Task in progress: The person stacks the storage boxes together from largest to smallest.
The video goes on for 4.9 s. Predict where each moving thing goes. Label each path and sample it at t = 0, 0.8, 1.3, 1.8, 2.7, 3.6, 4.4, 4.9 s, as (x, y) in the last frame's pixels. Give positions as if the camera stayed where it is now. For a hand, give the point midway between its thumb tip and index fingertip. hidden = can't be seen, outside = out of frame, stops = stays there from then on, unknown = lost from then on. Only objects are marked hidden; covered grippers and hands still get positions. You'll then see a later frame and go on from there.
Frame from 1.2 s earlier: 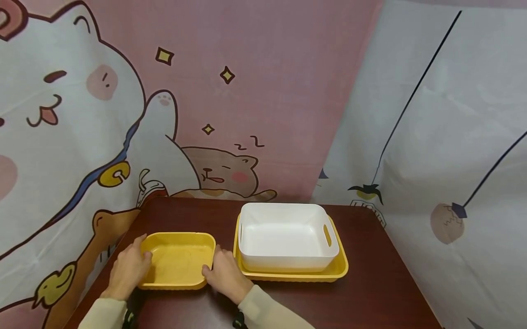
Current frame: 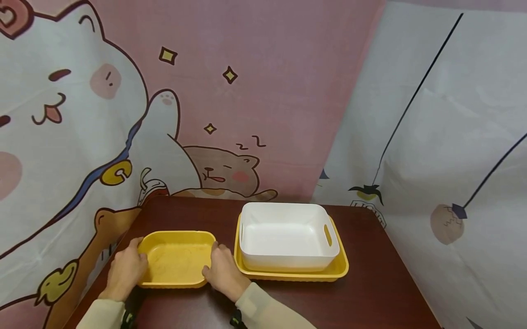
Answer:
small yellow plastic tray: (176, 260) (177, 248) (178, 241) (188, 233) (214, 224) (244, 221) (260, 219) (271, 220)
left hand: (145, 247) (143, 236) (143, 228) (151, 221) (177, 211) (207, 208) (226, 206) (237, 207)
right hand: (216, 254) (219, 244) (222, 235) (232, 226) (258, 217) (288, 214) (304, 212) (313, 213)

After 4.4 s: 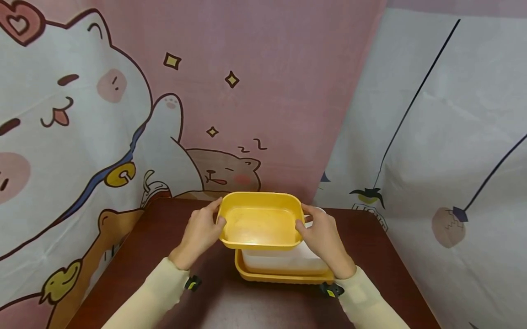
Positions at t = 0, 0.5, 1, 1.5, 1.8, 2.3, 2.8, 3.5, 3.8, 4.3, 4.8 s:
small yellow plastic tray: (261, 221) (271, 222) (278, 224) (283, 226) (285, 227) (287, 226) (288, 227) (289, 229) (289, 231) stops
left hand: (227, 208) (238, 208) (245, 210) (251, 212) (254, 213) (257, 213) (258, 215) (264, 219) (263, 220) (267, 218) (268, 223)
right hand: (304, 214) (314, 215) (321, 215) (324, 217) (325, 218) (327, 218) (327, 219) (326, 219) (324, 220) (323, 224) (323, 226)

